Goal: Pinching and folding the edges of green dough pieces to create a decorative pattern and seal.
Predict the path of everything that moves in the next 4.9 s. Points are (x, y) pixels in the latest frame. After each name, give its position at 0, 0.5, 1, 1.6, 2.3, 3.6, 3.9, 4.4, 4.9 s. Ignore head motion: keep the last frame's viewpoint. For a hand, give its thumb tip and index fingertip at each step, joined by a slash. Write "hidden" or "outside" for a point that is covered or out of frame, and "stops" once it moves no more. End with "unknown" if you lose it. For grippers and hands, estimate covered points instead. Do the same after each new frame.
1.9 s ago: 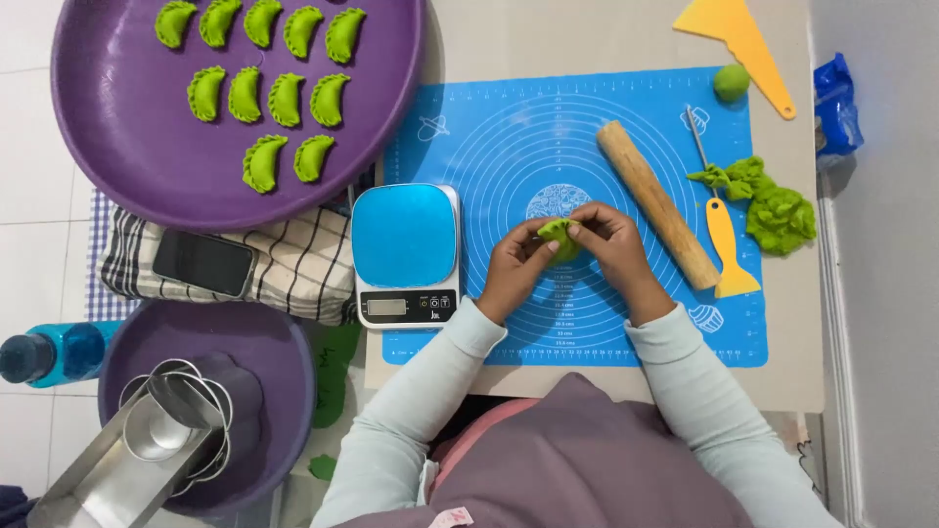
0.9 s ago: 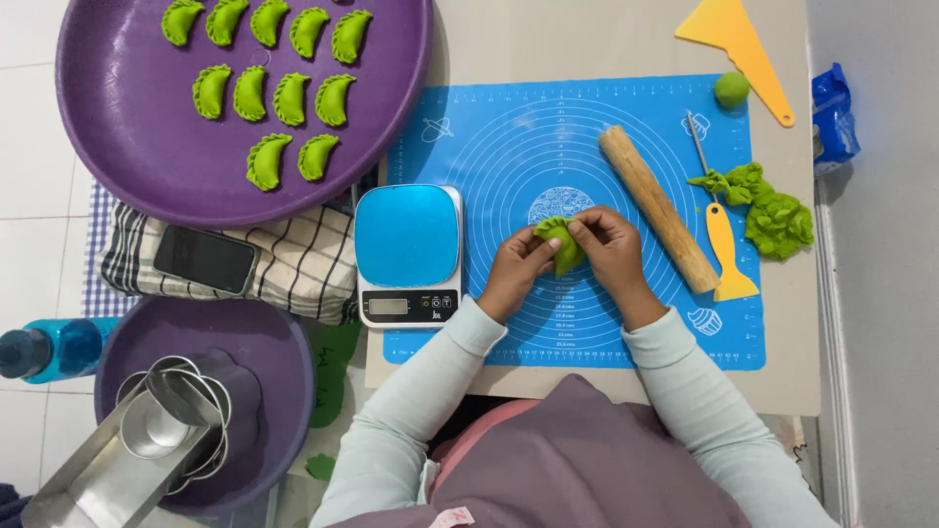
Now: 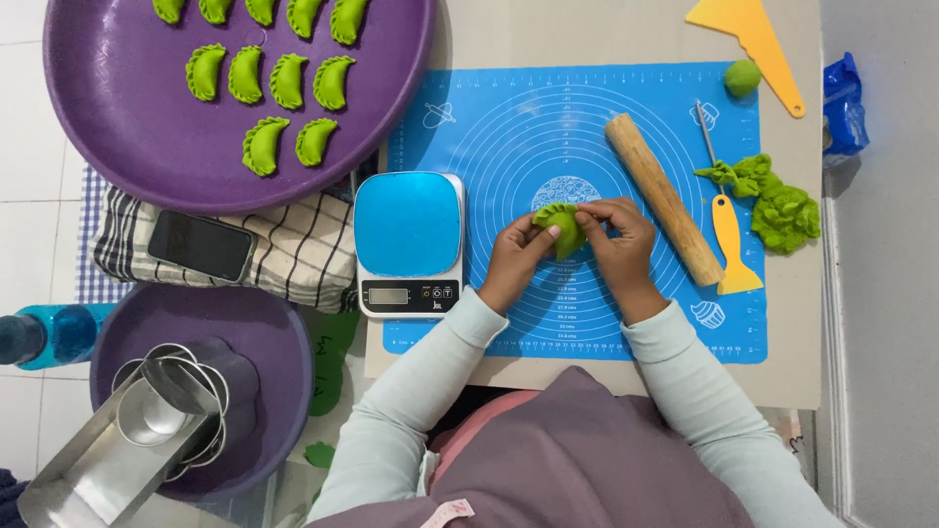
left hand: (557, 228)/(558, 209) (557, 229)/(558, 210) (564, 236)/(563, 215) (570, 242)/(570, 218) (559, 231)/(558, 212) stops

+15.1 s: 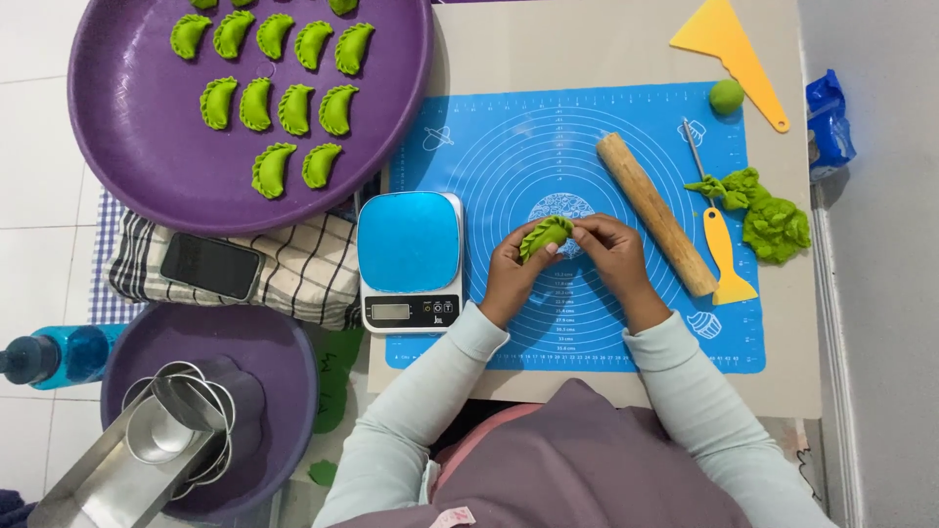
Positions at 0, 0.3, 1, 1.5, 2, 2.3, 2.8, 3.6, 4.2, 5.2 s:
green crimped dumpling: (546, 236) (546, 236) (547, 236) (548, 236) (553, 236) (551, 234) (560, 236) (525, 230) (218, 137) (225, 164)
left hand: (554, 245)/(546, 216) (556, 247)/(548, 216) (558, 247)/(550, 216) (556, 247)/(547, 216) (561, 249)/(554, 216) (555, 244)/(548, 216) (541, 238)/(547, 209) (538, 241)/(533, 210) (243, 137)/(225, 139) (300, 117)/(271, 93)
right hand: (571, 228)/(565, 223) (564, 234)/(563, 222) (570, 229)/(568, 227) (566, 241)/(565, 223) (566, 240)/(572, 239) (566, 237)/(571, 230) (553, 240)/(554, 210) (546, 222)/(538, 207) (541, 233)/(534, 220) (529, 232)/(526, 226)

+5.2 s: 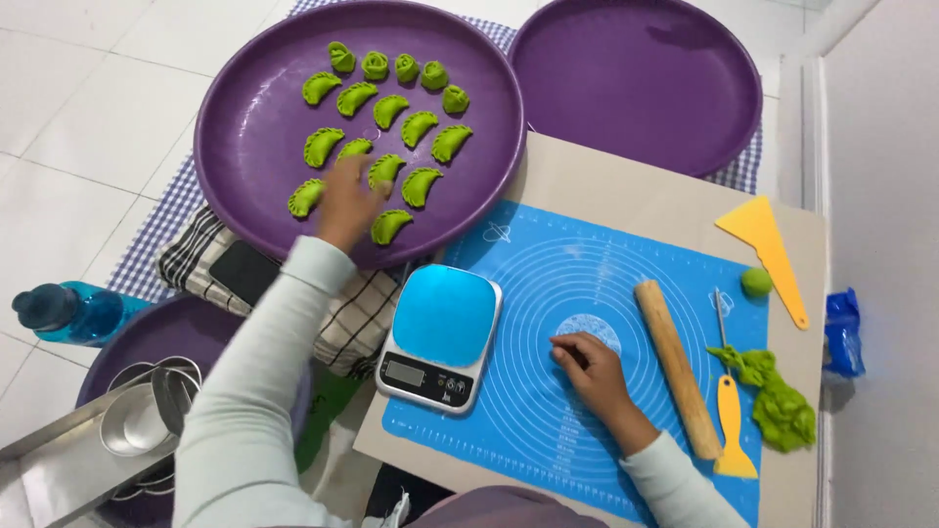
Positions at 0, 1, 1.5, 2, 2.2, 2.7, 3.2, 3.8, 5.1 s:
green dough ball: (756, 282) (756, 282) (756, 282) (753, 283) (757, 279) (810, 275) (567, 359) (572, 364) (579, 373)
left hand: (388, 184)/(373, 158) (568, 344)/(562, 312) (565, 344)/(561, 313) (564, 341)/(564, 316) (566, 343)/(566, 318) (565, 342)/(568, 322) (587, 375)/(582, 355) (571, 364)/(588, 352) (590, 386)/(573, 386)
right hand: (554, 345)/(551, 338) (820, 388)/(813, 376) (731, 382)/(745, 340) (733, 293)/(754, 267) (745, 283)/(757, 265) (810, 276)/(821, 265) (563, 380)/(567, 343) (566, 344)/(561, 354) (602, 344)/(585, 367)

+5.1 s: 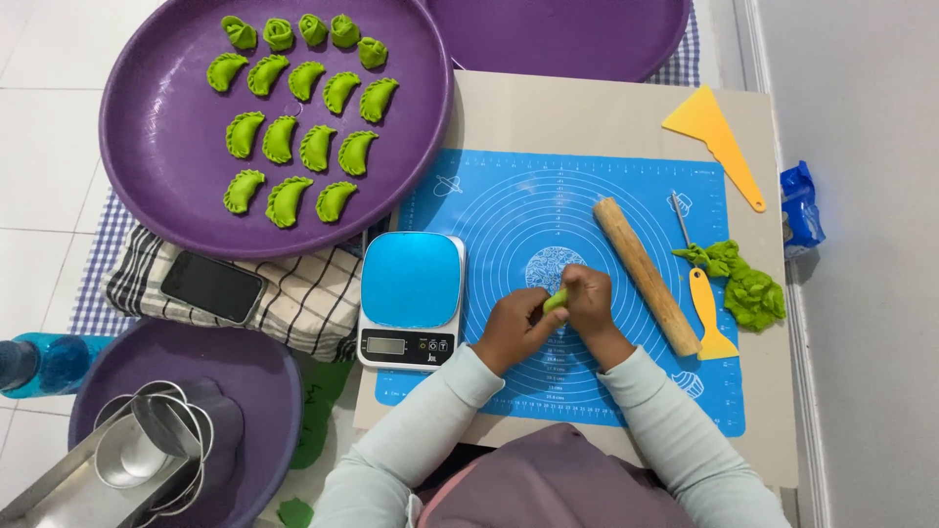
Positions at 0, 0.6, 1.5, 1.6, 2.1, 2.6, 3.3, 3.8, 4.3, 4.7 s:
green dough ball: (555, 302) (555, 309) (546, 292) (548, 293) (541, 283) (527, 281) (542, 282) (526, 274) (542, 277) (528, 275)
left hand: (565, 310)/(551, 316) (560, 319)/(553, 324) (542, 294)/(549, 287) (543, 296)/(550, 288) (548, 301)/(545, 273) (522, 278)/(528, 266) (560, 301)/(536, 265) (519, 278)/(530, 269) (559, 294)/(540, 259) (532, 279)/(525, 254)
right hand: (571, 269)/(561, 296) (553, 288)/(551, 300) (556, 290)/(546, 275) (557, 306)/(545, 272) (533, 286)/(530, 275) (537, 292)/(524, 257) (540, 267)/(529, 265) (526, 295)/(523, 250) (545, 263)/(533, 260) (546, 271)/(523, 255)

